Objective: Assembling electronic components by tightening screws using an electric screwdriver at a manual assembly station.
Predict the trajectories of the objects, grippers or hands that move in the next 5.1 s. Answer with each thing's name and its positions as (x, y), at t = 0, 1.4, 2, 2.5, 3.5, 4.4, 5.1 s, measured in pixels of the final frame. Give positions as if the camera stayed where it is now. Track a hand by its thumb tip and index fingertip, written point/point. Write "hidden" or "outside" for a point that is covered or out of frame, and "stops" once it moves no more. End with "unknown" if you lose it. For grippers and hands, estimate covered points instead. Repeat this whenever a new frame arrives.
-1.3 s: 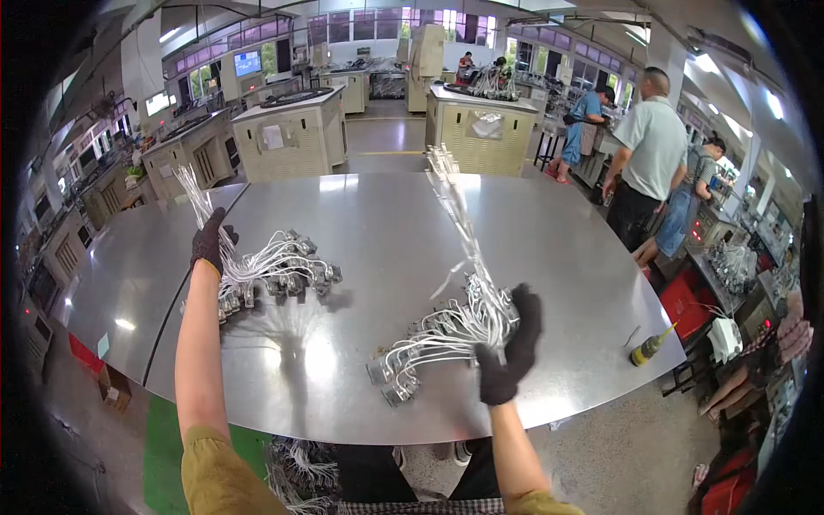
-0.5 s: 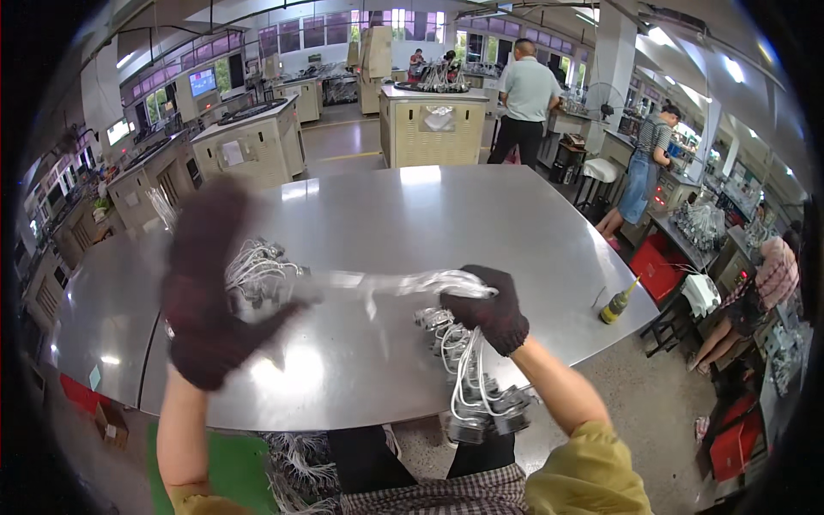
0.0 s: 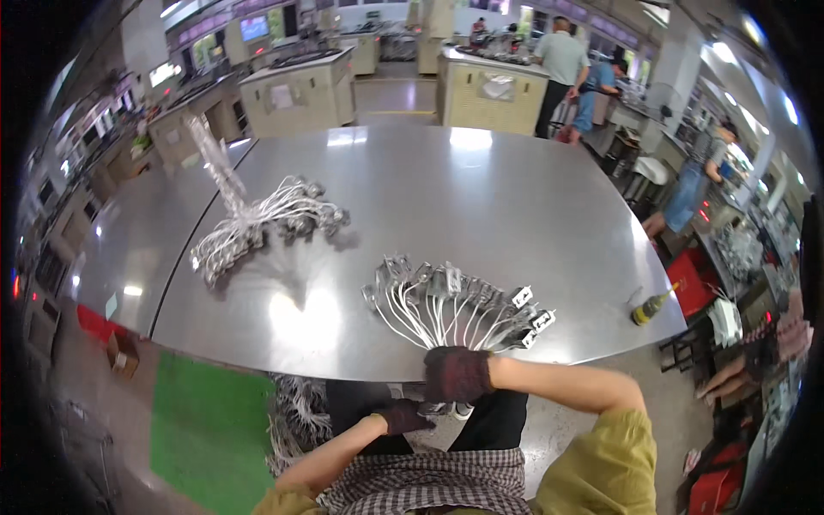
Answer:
bundle of white-wired metal switches: (451, 315) (448, 343) (451, 346) (449, 341) (462, 343) (467, 342) (458, 340)
left hand: (430, 422)/(433, 404) (388, 315)/(379, 275) (395, 309)/(388, 265) (401, 306)/(386, 266) (413, 311)/(407, 271) (417, 306)/(408, 284) (408, 302)/(413, 269)
right hand: (443, 395)/(440, 390) (407, 295)/(398, 267) (418, 290)/(413, 266) (419, 287)/(412, 259) (428, 294)/(419, 266) (416, 292)/(418, 264) (437, 298)/(432, 273)

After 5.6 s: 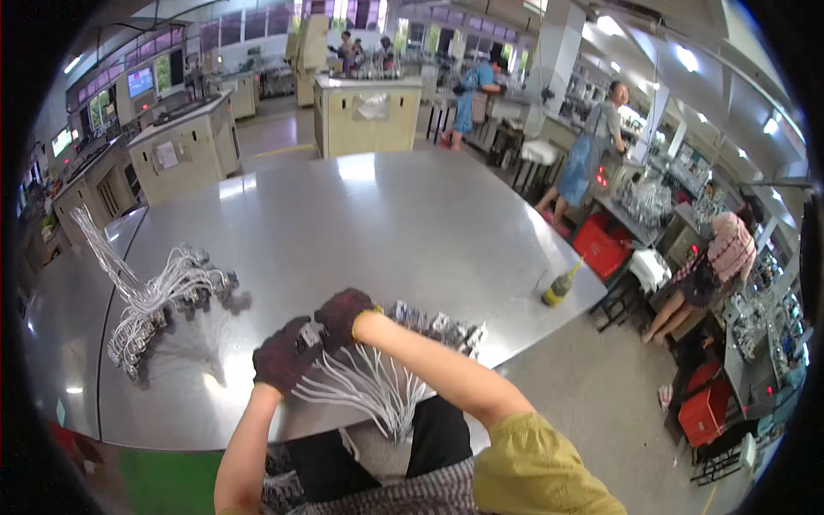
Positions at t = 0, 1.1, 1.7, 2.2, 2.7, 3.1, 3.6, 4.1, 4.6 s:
left hand: (318, 349)/(303, 321) (313, 345)/(303, 321) (318, 347)/(306, 321) (339, 349)/(324, 297) (362, 340)/(356, 303) (356, 332)/(346, 307) (359, 328)/(364, 291) (360, 334)/(355, 305) (362, 328)/(356, 305)
right hand: (334, 342)/(327, 321) (339, 334)/(321, 297) (325, 339)/(320, 315) (367, 334)/(357, 295) (401, 330)/(390, 302) (383, 328)/(385, 299) (373, 331)/(371, 301) stops

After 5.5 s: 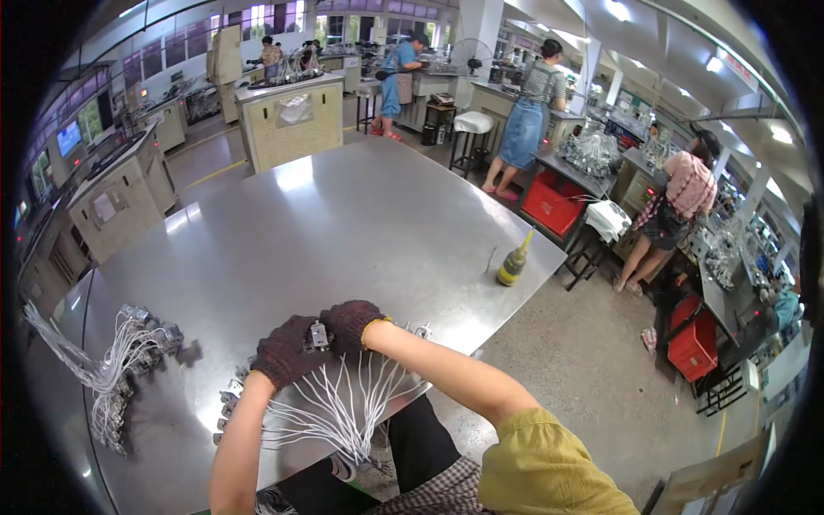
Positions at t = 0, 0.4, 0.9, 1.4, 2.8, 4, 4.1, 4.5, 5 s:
bundle of white-wired metal switches: (332, 402) (334, 399) (339, 402) (341, 405) (330, 398) (320, 396) (317, 391) (314, 382) (306, 384)
left hand: (328, 356)/(315, 321) (324, 353)/(311, 320) (328, 354)/(316, 323) (392, 344)/(393, 309) (382, 343)/(380, 313) (334, 454)/(336, 436) (304, 422)/(335, 413) (310, 403)/(352, 405) (349, 397)/(354, 382)
right hand: (337, 348)/(329, 322) (338, 345)/(333, 318) (336, 346)/(321, 308) (406, 348)/(403, 312) (391, 350)/(395, 312) (377, 340)/(387, 311) (380, 340)/(390, 311) (380, 339)/(390, 311) (380, 349)/(392, 315)

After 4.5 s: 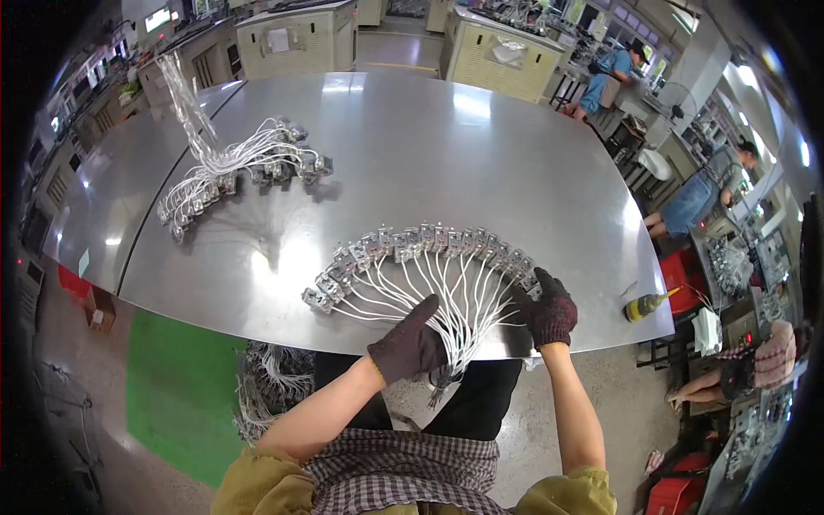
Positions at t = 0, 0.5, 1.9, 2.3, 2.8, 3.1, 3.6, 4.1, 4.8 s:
bundle of white-wired metal switches: (438, 286) (427, 284) (428, 296) (407, 311) (403, 316) (408, 312) (417, 303) (441, 304) (436, 308)
left hand: (425, 302)/(458, 328) (464, 319)/(476, 309) (451, 368)/(458, 356) (441, 352)/(450, 353) (431, 344)/(441, 356) (429, 338)/(439, 346) (414, 331)/(426, 346) (395, 332)/(404, 348) (392, 332)/(395, 348)
right hand: (519, 288)/(540, 271) (515, 296)/(540, 276) (311, 329)/(281, 308) (362, 289)/(335, 244) (370, 285)/(351, 229) (390, 287)/(382, 252) (430, 286)/(425, 244) (503, 251)/(517, 198) (614, 309)/(620, 296)

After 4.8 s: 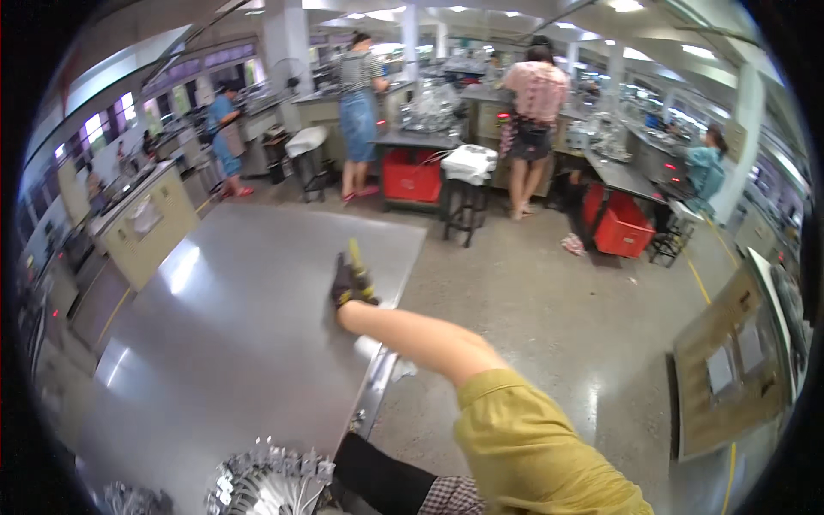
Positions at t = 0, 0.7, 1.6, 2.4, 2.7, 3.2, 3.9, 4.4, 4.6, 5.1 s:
bundle of white-wired metal switches: (273, 487) (267, 506) outside (289, 508) (284, 505) (288, 501) (293, 494) (290, 499) stops
yellow squeeze bottle with nozzle: (362, 283) (231, 406) hidden hidden hidden hidden hidden hidden hidden outside
left hand: outside (296, 506)/(306, 494) (303, 501)/(318, 504) (314, 491)/(325, 493) (310, 491)/(325, 492) (326, 489)/(328, 483) (332, 481)/(332, 473) (326, 488)/(327, 478) (323, 491)/(325, 478) (319, 489)/(336, 489)
right hand: (368, 293)/(360, 279) (210, 285)/(182, 315) outside outside outside/(189, 510) outside/(184, 496) (184, 512)/(170, 490) (176, 512)/(167, 492) (176, 504)/(164, 485) (171, 485)/(162, 468)

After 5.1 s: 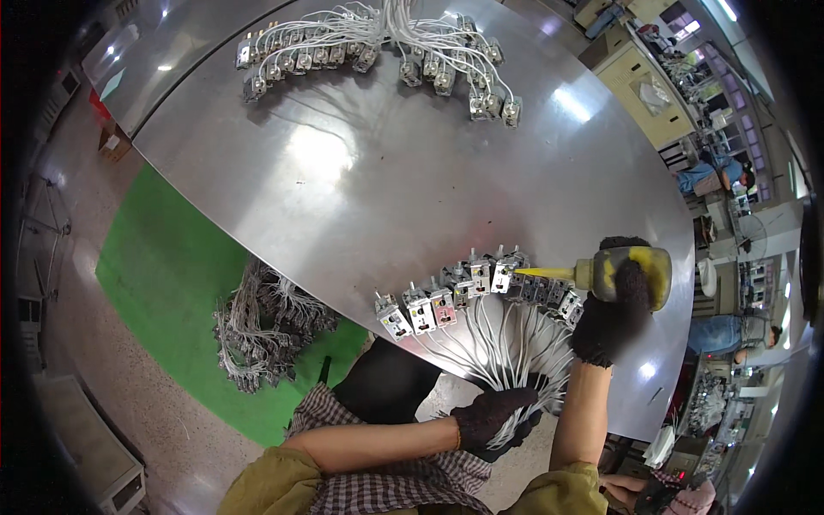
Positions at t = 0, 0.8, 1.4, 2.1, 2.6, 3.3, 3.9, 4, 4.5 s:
yellow squeeze bottle with nozzle: (622, 277) (620, 268) (626, 286) (645, 294) (648, 300) (661, 327) (664, 337) (662, 336) (670, 344)
left hand: (529, 389)/(530, 411) (523, 398)/(538, 407) (527, 395)/(533, 399) (522, 395)/(533, 403) (525, 393)/(543, 402) (515, 394)/(526, 399) (517, 394)/(529, 389) stops
right hand: (628, 270)/(629, 243) (622, 265)/(626, 242) (632, 283)/(633, 259) (654, 292)/(652, 272) (657, 295)/(656, 276) (669, 325)/(671, 303) (670, 334)/(676, 317) (666, 332)/(673, 316) (678, 343)/(679, 328)

